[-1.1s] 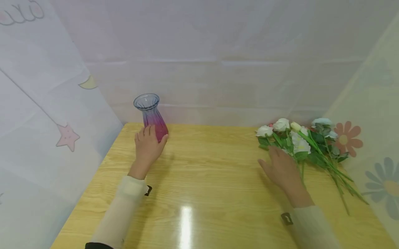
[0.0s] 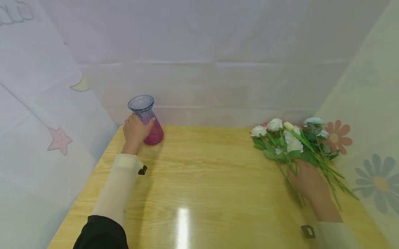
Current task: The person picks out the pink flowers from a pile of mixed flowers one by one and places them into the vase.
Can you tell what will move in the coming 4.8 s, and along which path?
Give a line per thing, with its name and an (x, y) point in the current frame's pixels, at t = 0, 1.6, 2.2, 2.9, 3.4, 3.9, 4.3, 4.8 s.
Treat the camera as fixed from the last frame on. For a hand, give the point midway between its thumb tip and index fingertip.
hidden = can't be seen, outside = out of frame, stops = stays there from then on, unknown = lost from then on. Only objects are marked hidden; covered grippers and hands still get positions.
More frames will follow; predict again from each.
blue and magenta glass vase: (147, 120) (148, 121) (151, 125) (158, 132) (163, 137) (171, 140) (174, 143) (177, 144)
left hand: (147, 117) (150, 113) (154, 117) (162, 123) (168, 129) (177, 134) (180, 136) (183, 139)
right hand: (296, 165) (305, 183) (303, 178) (303, 176) (302, 174) (295, 179) (292, 181) (289, 183)

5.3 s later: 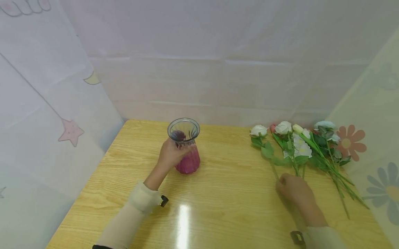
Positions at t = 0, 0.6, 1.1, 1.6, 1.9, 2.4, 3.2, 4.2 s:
blue and magenta glass vase: (186, 146) (190, 149) (193, 151) (195, 152) stops
white rose with leafy stem: (268, 151) (260, 150) (254, 150) (251, 148) stops
white rose with leafy stem: (291, 147) (291, 147) (291, 147) (291, 147) (291, 147) (290, 147) (290, 144) (267, 145)
left hand: (193, 141) (198, 144) (200, 146) (202, 148) (204, 148) stops
right hand: (286, 185) (276, 183) (267, 181) (290, 173) (304, 173) (306, 178) (304, 178) (280, 177)

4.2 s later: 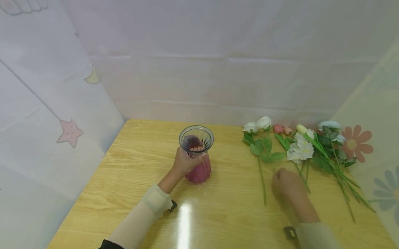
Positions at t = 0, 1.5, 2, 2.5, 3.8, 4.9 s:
white rose with leafy stem: (269, 147) (257, 153) stops
white ruffled flower: (309, 134) (309, 134) (309, 134) (311, 144) (310, 135) (310, 135)
pale yellow tulip: (315, 144) (315, 144) (315, 144) (319, 146) (326, 143) (326, 143)
right hand: (283, 179) (311, 184) (316, 189) (327, 181) (343, 188) (308, 176)

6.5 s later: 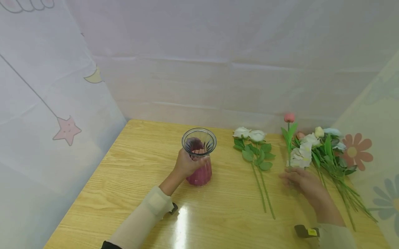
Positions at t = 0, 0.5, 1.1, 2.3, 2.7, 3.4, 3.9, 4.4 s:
pink tulip with green leaves: (289, 142) (287, 135) (286, 129) (274, 110) (267, 102) (260, 94) (257, 94) (250, 92)
right hand: (289, 173) (283, 165) (277, 162) (257, 146) (248, 139) (235, 128) (230, 124) (223, 127)

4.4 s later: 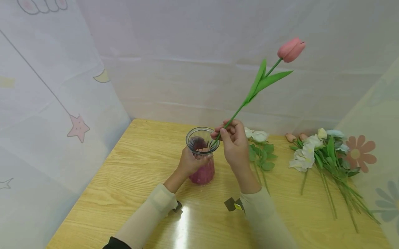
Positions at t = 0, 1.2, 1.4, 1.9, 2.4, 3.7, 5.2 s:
pink tulip with green leaves: (252, 93) (241, 97) (241, 98) (233, 111) (212, 141) (207, 144) (207, 144)
right hand: (226, 126) (218, 128) (218, 128) (215, 131) (214, 134) (243, 145) (275, 162)

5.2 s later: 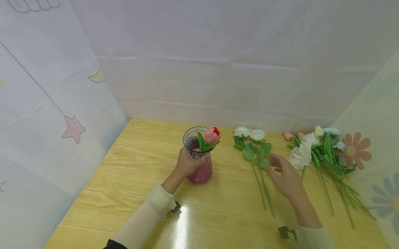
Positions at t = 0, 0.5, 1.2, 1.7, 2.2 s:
right hand: (273, 161) (284, 168) (303, 175) (317, 182) (328, 188)

